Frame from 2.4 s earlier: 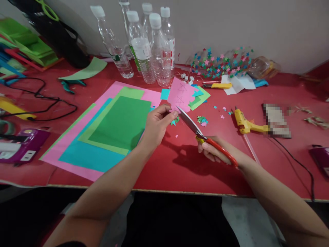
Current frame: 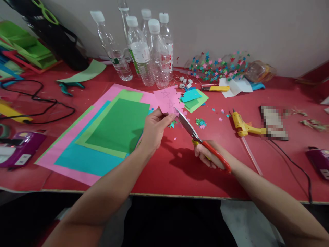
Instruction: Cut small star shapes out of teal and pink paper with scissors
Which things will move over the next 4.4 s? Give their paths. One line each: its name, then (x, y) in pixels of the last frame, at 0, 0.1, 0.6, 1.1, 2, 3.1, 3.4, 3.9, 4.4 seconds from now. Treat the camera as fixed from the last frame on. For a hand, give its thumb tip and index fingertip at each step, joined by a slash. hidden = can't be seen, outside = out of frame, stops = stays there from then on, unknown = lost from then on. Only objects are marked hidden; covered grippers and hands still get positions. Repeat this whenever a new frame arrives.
small pink paper with star cutouts: (169, 101) (169, 100) (167, 100) (168, 101) (180, 102) (184, 106) (183, 108) stops
left hand: (177, 115)/(175, 112) (176, 115)/(175, 111) (175, 114)/(174, 112) (175, 115)/(174, 113) (170, 110)/(168, 114) (173, 112)/(171, 116) (172, 112)/(170, 115) (172, 113)/(170, 117) (172, 113)/(170, 118)

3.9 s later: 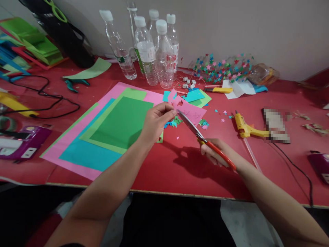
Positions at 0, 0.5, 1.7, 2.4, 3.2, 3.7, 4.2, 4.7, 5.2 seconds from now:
small pink paper with star cutouts: (188, 110) (186, 110) (188, 109) (188, 98) (189, 99) (190, 102) (185, 107) (178, 95) (180, 101)

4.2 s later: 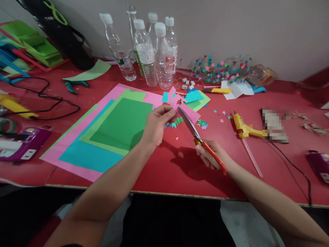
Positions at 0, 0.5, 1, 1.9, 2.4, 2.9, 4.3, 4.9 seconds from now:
small pink paper with star cutouts: (184, 108) (177, 96) (179, 102) (176, 97) stops

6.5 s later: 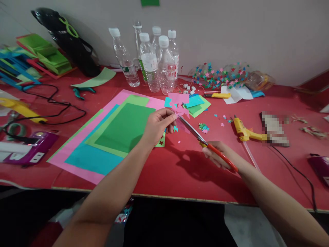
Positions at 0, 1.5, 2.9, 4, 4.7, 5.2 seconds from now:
red-handled scissors: (205, 143) (202, 144) (199, 145) (204, 137) (234, 121) (249, 118)
small pink paper with star cutouts: (179, 104) (182, 112) (183, 113) (186, 124) (203, 130) (219, 117)
right hand: (199, 151)/(208, 158) (198, 149)/(203, 160) (194, 149)/(199, 160) (198, 144)/(203, 153) (214, 130)/(218, 127) (229, 122)/(234, 121)

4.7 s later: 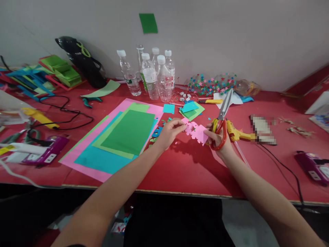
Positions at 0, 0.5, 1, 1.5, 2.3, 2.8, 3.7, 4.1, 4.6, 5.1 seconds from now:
red-handled scissors: (221, 121) (234, 119) (229, 120) (208, 117) (205, 131) (206, 133) (198, 140) stops
small pink paper with star cutouts: (196, 131) (210, 119) (200, 122) (186, 125) (189, 127) (173, 109) stops
left hand: (186, 125)/(185, 129) (193, 132)/(194, 136) (194, 134)/(195, 128) (184, 125)/(180, 124) (192, 138)/(188, 139) (177, 121)/(174, 123) (177, 120)/(173, 125) stops
right hand: (205, 130)/(209, 127) (217, 123)/(222, 122) (211, 125)/(216, 125) (198, 129)/(203, 128) (195, 137)/(201, 138) (198, 141)/(203, 140) (192, 147)/(204, 152) (193, 148)/(205, 152) (192, 149)/(203, 153) (191, 148)/(201, 153)

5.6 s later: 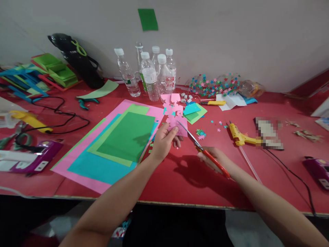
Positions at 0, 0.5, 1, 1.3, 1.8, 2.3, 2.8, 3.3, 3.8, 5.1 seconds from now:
small pink paper with star cutouts: (175, 115) (175, 115) (175, 116) (175, 117) (174, 118) (173, 121) (171, 121) (169, 122) (169, 121) (178, 112)
left hand: (180, 127)/(176, 131) (180, 127)/(176, 132) (179, 127)/(178, 131) (180, 127)/(179, 131) (174, 122)/(171, 127) (177, 124)/(174, 127) (177, 126)/(174, 130) (176, 126)/(175, 131) (177, 126)/(175, 130) (173, 122)/(170, 123)
right hand: (194, 156)/(205, 161) (194, 156)/(205, 161) (194, 155)/(205, 160) (195, 154)/(206, 160) (196, 156)/(207, 160) (199, 152)/(203, 164) (202, 155)/(207, 164) (195, 153)/(201, 166) stops

